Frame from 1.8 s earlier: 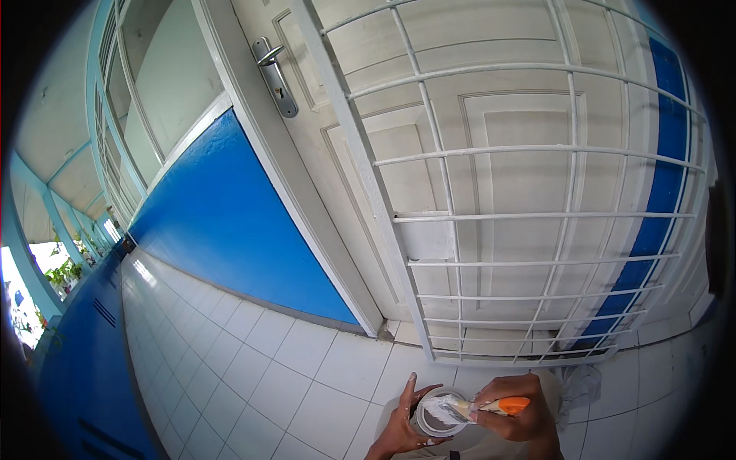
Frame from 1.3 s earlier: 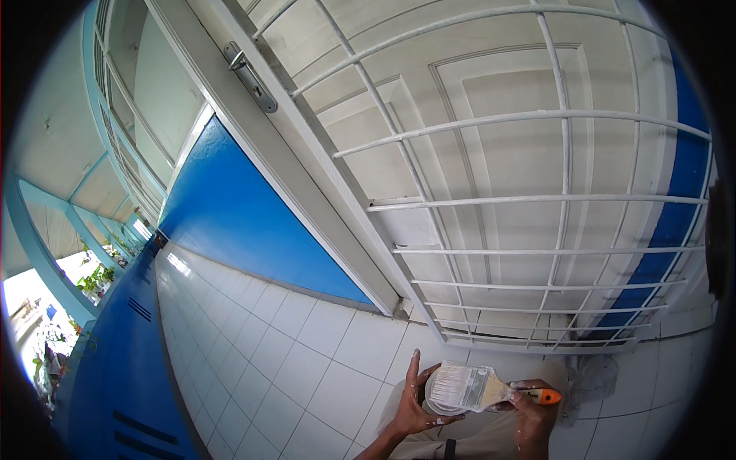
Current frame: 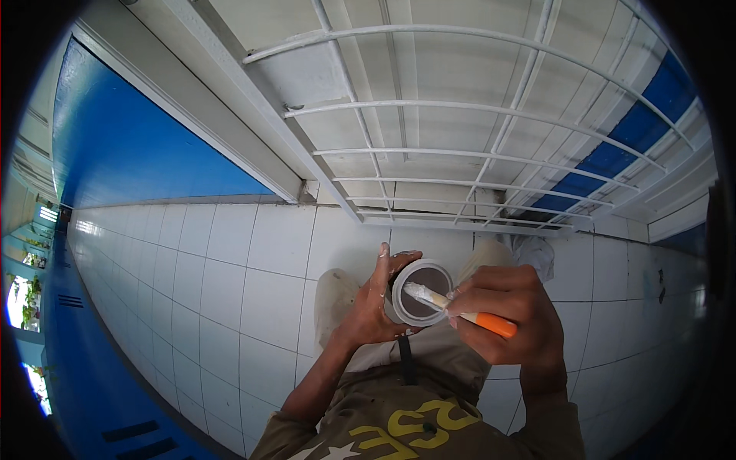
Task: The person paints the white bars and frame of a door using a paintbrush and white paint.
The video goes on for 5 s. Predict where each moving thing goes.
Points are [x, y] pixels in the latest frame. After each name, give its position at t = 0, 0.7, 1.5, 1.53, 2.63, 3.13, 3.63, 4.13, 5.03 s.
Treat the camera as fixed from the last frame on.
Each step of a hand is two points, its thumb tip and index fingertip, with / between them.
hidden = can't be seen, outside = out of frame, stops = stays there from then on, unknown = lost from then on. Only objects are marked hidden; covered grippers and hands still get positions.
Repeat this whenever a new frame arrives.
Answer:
open paint can: [420, 292] [417, 293] [424, 291] [425, 290] [481, 271] [477, 268] [422, 268] [318, 314] [315, 356]
orange-handled paintbrush: [444, 304] [425, 298] [462, 289] [463, 289] [534, 280] [510, 276] [464, 264] [340, 298] [324, 343]
gray cloth rag: [532, 256] [532, 256] [532, 256] [532, 256] [532, 256] [532, 256] [532, 256] [486, 249] [373, 243]
left hand: [426, 328]/[380, 240] [432, 326]/[381, 247] [438, 321]/[393, 247] [438, 320]/[396, 246] [485, 305]/[464, 229] [490, 302]/[452, 224] [448, 301]/[364, 233] [345, 334]/[246, 315] [332, 369]/[258, 369]
right hand: [461, 320]/[458, 313] [437, 308]/[432, 300] [482, 290]/[485, 279] [484, 289]/[487, 278] [555, 289]/[556, 282] [539, 281]/[540, 272] [543, 262]/[544, 253] [450, 266]/[457, 248] [367, 279]/[367, 249]

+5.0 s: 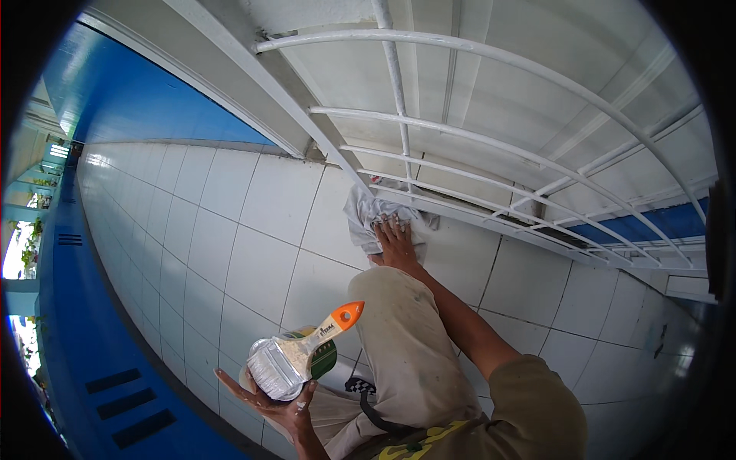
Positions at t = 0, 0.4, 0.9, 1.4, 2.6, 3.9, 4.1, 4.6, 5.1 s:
open paint can: [290, 363] [300, 347] [313, 339] [308, 340] [310, 341] [340, 286] [321, 301] [320, 305] [320, 307]
orange-handled paintbrush: [302, 350] [319, 337] [335, 328] [330, 329] [338, 325] [428, 212] [382, 175] [360, 174] [358, 172]
gray cloth rag: [385, 219] [425, 237] [419, 230] [396, 221] [370, 239] [363, 236] stops
left hand: [305, 388]/[225, 366] [316, 373]/[232, 338] [333, 366]/[243, 325] [320, 369]/[245, 327] [339, 363]/[233, 328] [364, 317]/[279, 251] [346, 327]/[266, 270] [343, 331]/[277, 274] [344, 335]/[264, 277]
right hand: [370, 259]/[377, 224] [445, 265]/[460, 243] [442, 255]/[455, 233] [402, 237]/[422, 216] [395, 238]/[390, 235] [448, 238]/[456, 223] [388, 196]/[398, 181] [363, 195]/[372, 179] [358, 204]/[361, 190]

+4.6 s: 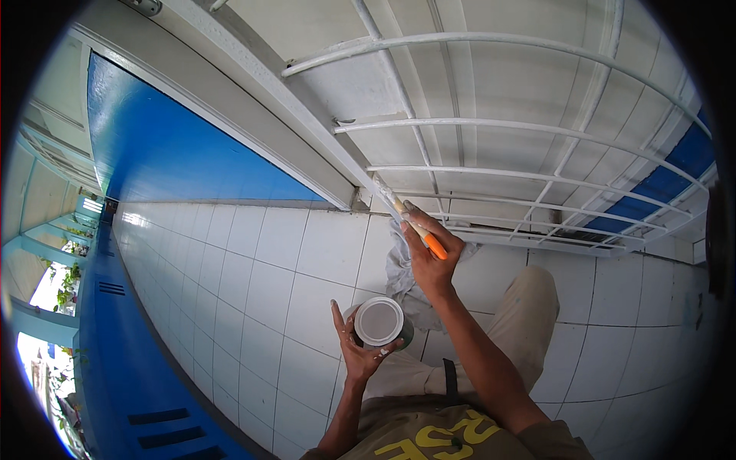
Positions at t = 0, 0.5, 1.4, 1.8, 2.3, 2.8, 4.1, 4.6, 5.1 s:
open paint can: [381, 323] [381, 324] [384, 331] [380, 335] [373, 338] [374, 338] [383, 337] stops
orange-handled paintbrush: [404, 212] [403, 210] [410, 214] [405, 218] [394, 175] [400, 181] [402, 82] [400, 137] [414, 129]
left hand: [402, 342]/[342, 302] [403, 344]/[331, 305] [407, 351]/[335, 311] [402, 354]/[332, 315] [396, 358]/[325, 321] [396, 359]/[326, 320] [404, 359]/[341, 317] stops
right hand: [408, 227]/[413, 214] [405, 233]/[407, 221] [411, 219]/[414, 211] [408, 221]/[412, 215] [395, 193]/[401, 180] [402, 200]/[405, 189] [427, 94]/[429, 75] [423, 160]/[428, 150] [429, 141]/[445, 119]

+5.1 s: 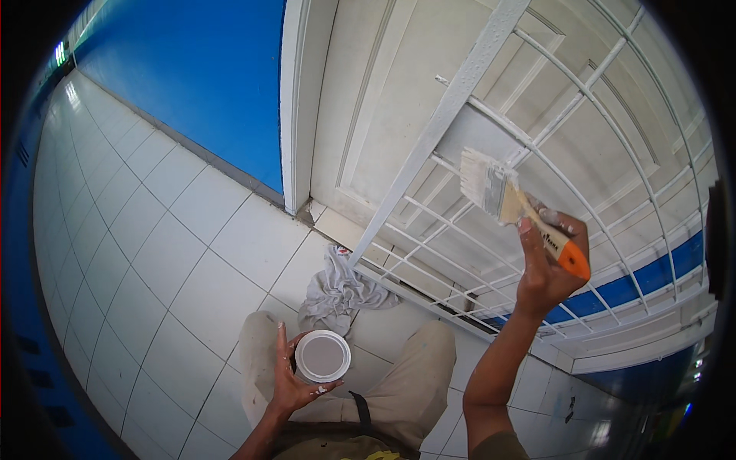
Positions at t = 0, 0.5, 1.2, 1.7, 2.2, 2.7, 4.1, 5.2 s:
orange-handled paintbrush: [515, 206] [490, 138] [480, 145] [485, 145] [483, 145] [488, 144] [491, 146] [488, 157]
right hand: [523, 219]/[538, 214] [509, 141]/[511, 124] [493, 148]/[492, 136] [494, 149]/[498, 141] [491, 146]/[495, 141] [496, 147]/[501, 141] [496, 149]/[505, 145] [485, 168]/[492, 169]

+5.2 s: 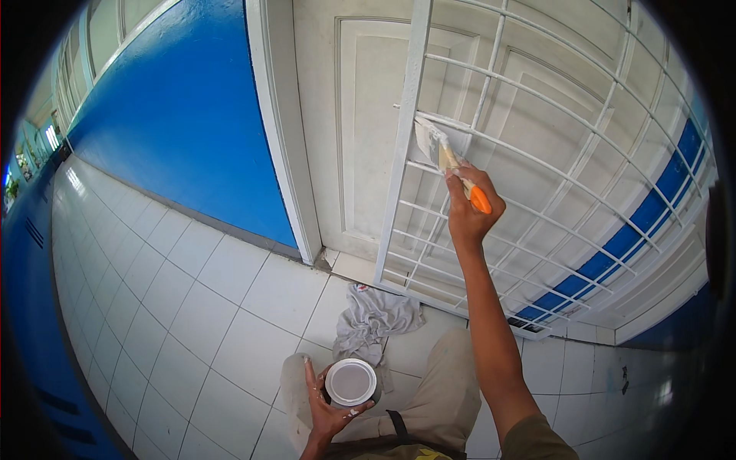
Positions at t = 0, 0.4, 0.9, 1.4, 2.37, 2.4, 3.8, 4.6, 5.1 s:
orange-handled paintbrush: [449, 161] [495, 133] [480, 84] [451, 94] [447, 153] [439, 151] [416, 148] [413, 144] [450, 157]
right hand: [449, 172]/[455, 170] [495, 151]/[499, 146] [480, 79]/[478, 65] [467, 87]/[462, 68] [469, 161]/[460, 155] [462, 156]/[453, 152] [407, 135]/[400, 127] [423, 140]/[415, 136] [461, 161]/[449, 157]

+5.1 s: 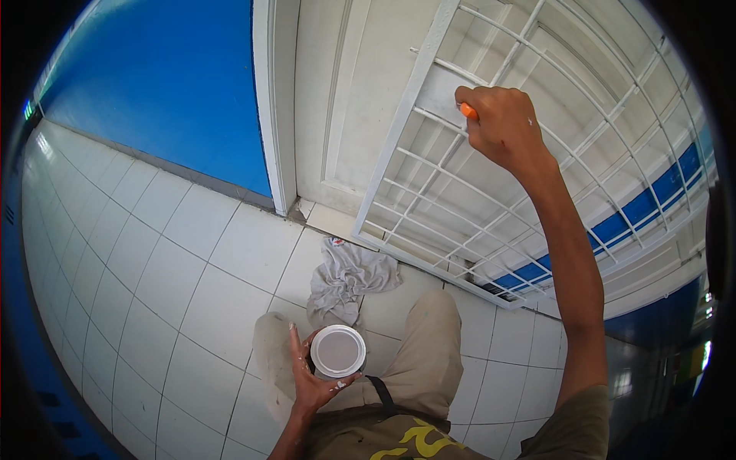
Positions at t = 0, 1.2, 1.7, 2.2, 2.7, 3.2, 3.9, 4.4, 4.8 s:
open paint can: [338, 352] [334, 340] [357, 324] [373, 337] [373, 333] [379, 318] [359, 310] [316, 318] [305, 330]
orange-handled paintbrush: [470, 114] [421, 279] [504, 273] [587, 237] [590, 228] [436, 293] [392, 298] [350, 303] [337, 317]
left hand: [357, 374]/[289, 325] [356, 363]/[277, 309] [374, 350]/[292, 282] [387, 361]/[317, 296] [385, 357]/[318, 295] [400, 344]/[321, 279] [389, 331]/[288, 262] [348, 336]/[235, 280] [339, 348]/[225, 294]
right hand: [481, 121]/[469, 114] [440, 284]/[447, 279] [512, 296]/[515, 287] [585, 248]/[589, 245] [585, 244]/[591, 241] [460, 304]/[464, 299] [434, 319]/[442, 284] [547, 146]/[554, 120] [568, 113]/[564, 91]

